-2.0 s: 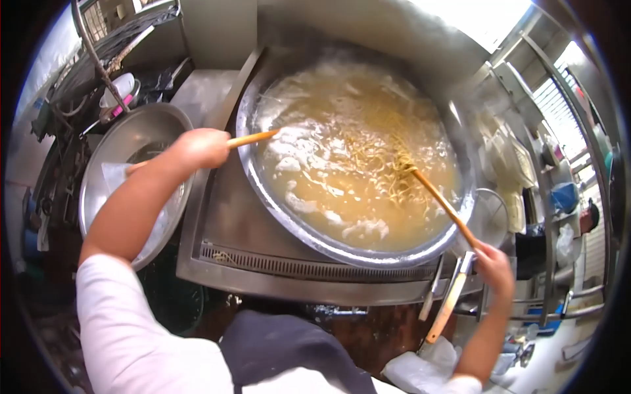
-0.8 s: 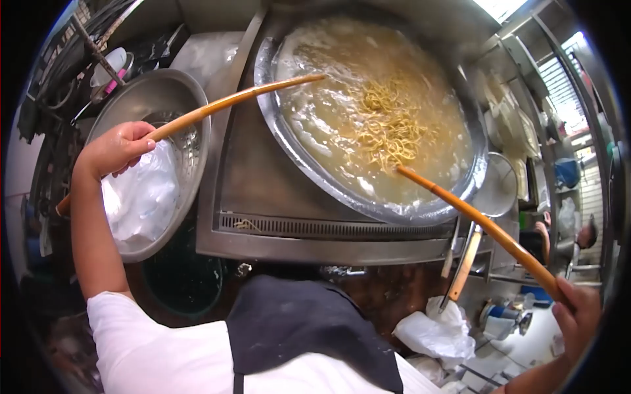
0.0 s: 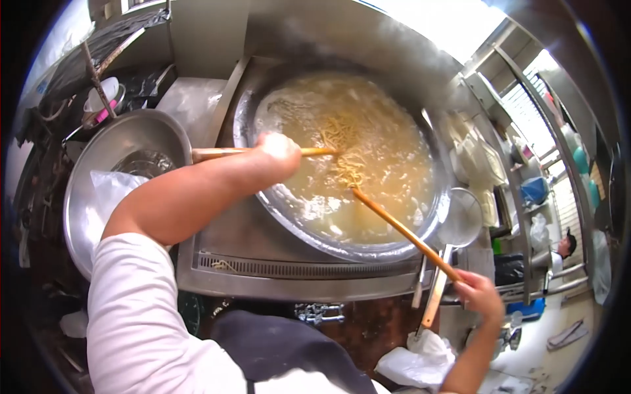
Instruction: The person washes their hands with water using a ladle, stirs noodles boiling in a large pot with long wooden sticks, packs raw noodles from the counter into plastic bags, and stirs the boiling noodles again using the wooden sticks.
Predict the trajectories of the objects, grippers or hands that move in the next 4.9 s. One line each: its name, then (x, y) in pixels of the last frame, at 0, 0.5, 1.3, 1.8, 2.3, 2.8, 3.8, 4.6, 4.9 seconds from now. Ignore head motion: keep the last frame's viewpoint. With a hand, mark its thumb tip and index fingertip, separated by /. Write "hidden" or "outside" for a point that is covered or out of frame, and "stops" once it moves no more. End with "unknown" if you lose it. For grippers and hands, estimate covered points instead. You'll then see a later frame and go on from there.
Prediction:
long wooden stick: (264, 153) (285, 183) (231, 211) (169, 169) (285, 107) (318, 139) (248, 195) (316, 141) (311, 193)
long wooden stick: (412, 237) (430, 225) (434, 246) (364, 175) (433, 210) (432, 175) (414, 201) (476, 199) (411, 157)
left hand: (287, 160)/(285, 158) (309, 193)/(308, 190) (253, 223)/(252, 220) (144, 184)/(146, 181) (304, 112)/(300, 111) (337, 152)/(335, 150) (234, 206)/(233, 198) (330, 146)/(327, 146) (333, 197)/(330, 196)
right hand: (458, 286)/(456, 275) (448, 244)/(449, 239) (490, 310)/(490, 282) (368, 184)/(366, 185) (483, 259)/(481, 251) (446, 188)/(446, 187) (419, 207)/(418, 206) (518, 235)/(514, 236) (420, 169)/(420, 172)

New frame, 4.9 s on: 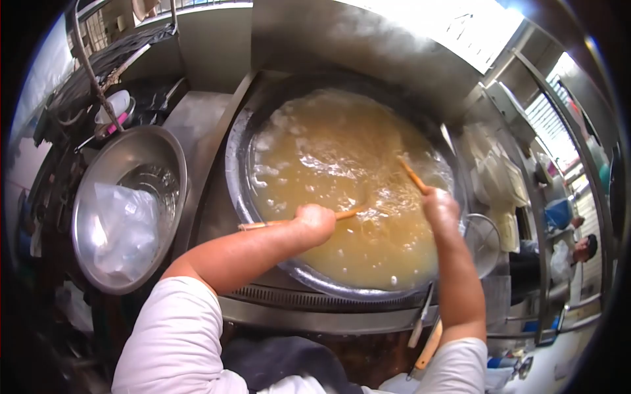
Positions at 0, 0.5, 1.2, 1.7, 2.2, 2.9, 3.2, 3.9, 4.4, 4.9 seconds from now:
long wooden stick: (301, 221) (221, 237) (169, 164) (298, 139) (294, 194) (174, 199) (244, 156) (171, 181) (251, 208) (204, 219)
long wooden stick: (418, 182) (421, 259) (376, 206) (478, 264) (415, 219) (472, 280) (426, 310) (380, 226) (466, 310) (433, 286)
left hand: (325, 227)/(323, 225) (213, 249)/(215, 243) (168, 172)/(164, 176) (324, 146)/(322, 143) (316, 199)/(315, 194) (167, 211)/(169, 210) (253, 168)/(255, 162) (159, 193)/(157, 195) (272, 216)/(272, 215) (210, 232)/(210, 221)
right hand: (427, 196)/(428, 199) (445, 330)/(457, 309) (373, 216)/(378, 208) (529, 343)/(525, 336) (423, 239)/(423, 232) (502, 389)/(522, 358) outside/(503, 369) (384, 246)/(386, 237) (517, 349)/(514, 346) (466, 328)/(469, 312)

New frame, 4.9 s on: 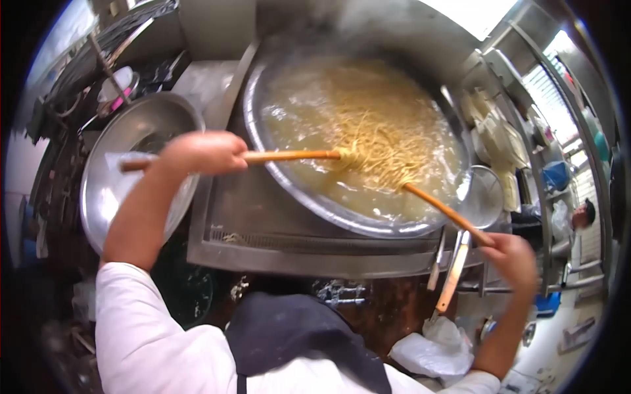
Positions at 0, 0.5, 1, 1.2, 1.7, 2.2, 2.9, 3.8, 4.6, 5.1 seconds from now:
long wooden stick: (235, 159) (173, 168) (227, 222) (253, 226) (266, 221) stops
long wooden stick: (452, 214) (427, 139) (266, 204) (280, 205) (275, 215) stops
small scrap of noodle strands: (232, 237) (232, 237) (232, 237) (232, 237) hidden hidden hidden (180, 222) hidden hidden
left hand: (242, 169)/(240, 161) (143, 233)/(146, 224) (225, 249)/(217, 237) (247, 250)/(243, 237) (243, 240)/(242, 237) (243, 239)/(238, 234) (239, 232)/(243, 226) (183, 220)/(183, 214) (37, 181)/(36, 168) (242, 337)/(257, 331)
right hand: (487, 252)/(486, 239) (526, 279)/(525, 264) (271, 277)/(279, 285) (275, 267)/(279, 275) (273, 268)/(284, 271) (284, 264)/(293, 266) (287, 269)/(296, 269) (309, 285)/(312, 287) (303, 297)/(305, 298) (328, 328)/(330, 328)

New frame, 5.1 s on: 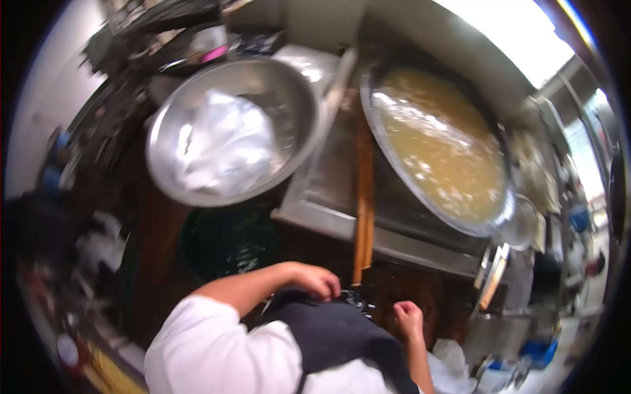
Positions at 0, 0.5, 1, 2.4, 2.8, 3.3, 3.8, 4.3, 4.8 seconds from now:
left hand: (325, 300)/(336, 297) (333, 313)/(333, 307) (266, 202)/(270, 208) (331, 284)/(326, 279) (355, 340)/(354, 337) outside outside outside unknown
right hand: (395, 306)/(396, 307) (377, 354)/(377, 356) (389, 364)/(388, 367) (321, 388)/(314, 389) outside outside outside outside outside

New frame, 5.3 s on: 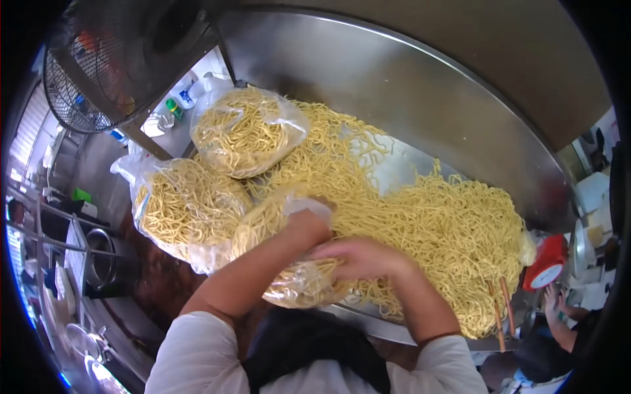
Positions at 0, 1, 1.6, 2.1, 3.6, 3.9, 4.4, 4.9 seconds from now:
clear plastic bag of noodles: (291, 251) (302, 250) (290, 261) (283, 261) (293, 263) (289, 264) (271, 270) (287, 270)
small lump of noodle dough: hidden (373, 179) (357, 318) (344, 376) hidden hidden hidden hidden
bunch of raw yellow noodles: hidden hidden hidden hidden hidden (343, 285) (395, 224) (398, 199)
left hand: (329, 237)/(330, 211) (331, 226)/(332, 213) (300, 250)/(302, 224) (302, 256)/(309, 226) (304, 256)/(307, 226) (307, 262)/(314, 239) (327, 302)/(344, 288) (298, 256)/(300, 236)
right hand: (335, 272)/(317, 254) (387, 170)/(382, 168) (411, 330)/(416, 316) (335, 377)/(347, 368) outside (365, 325)/(383, 308) (417, 190)/(410, 186) (468, 157)/(463, 158)

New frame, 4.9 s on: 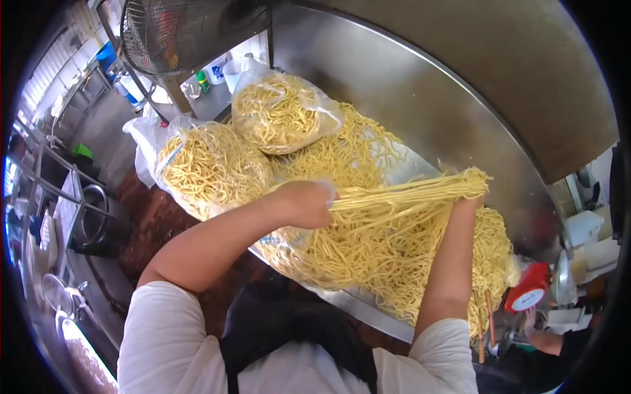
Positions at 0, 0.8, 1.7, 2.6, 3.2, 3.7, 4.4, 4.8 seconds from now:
clear plastic bag of noodles: (306, 241) (299, 240) (332, 215) (339, 230) (331, 239) (319, 230) (313, 243) (313, 229)
bunch of raw yellow noodles: (414, 192) (334, 223) hidden (397, 233) (395, 201) (320, 205) hidden hidden
left hand: (327, 223)/(328, 208) (284, 225)/(277, 217) (464, 218)/(475, 215) (395, 227)/(396, 219) (291, 208)/(301, 195) (278, 217)/(281, 206) (331, 173)/(351, 174) (355, 264)/(363, 235)
right hand: (472, 172)/(468, 172) (396, 192)/(395, 176) (345, 221)/(347, 205) (401, 264)/(414, 234) (475, 202)/(480, 195) (332, 170)/(337, 172) (292, 200)/(292, 186) (290, 267)/(284, 248)

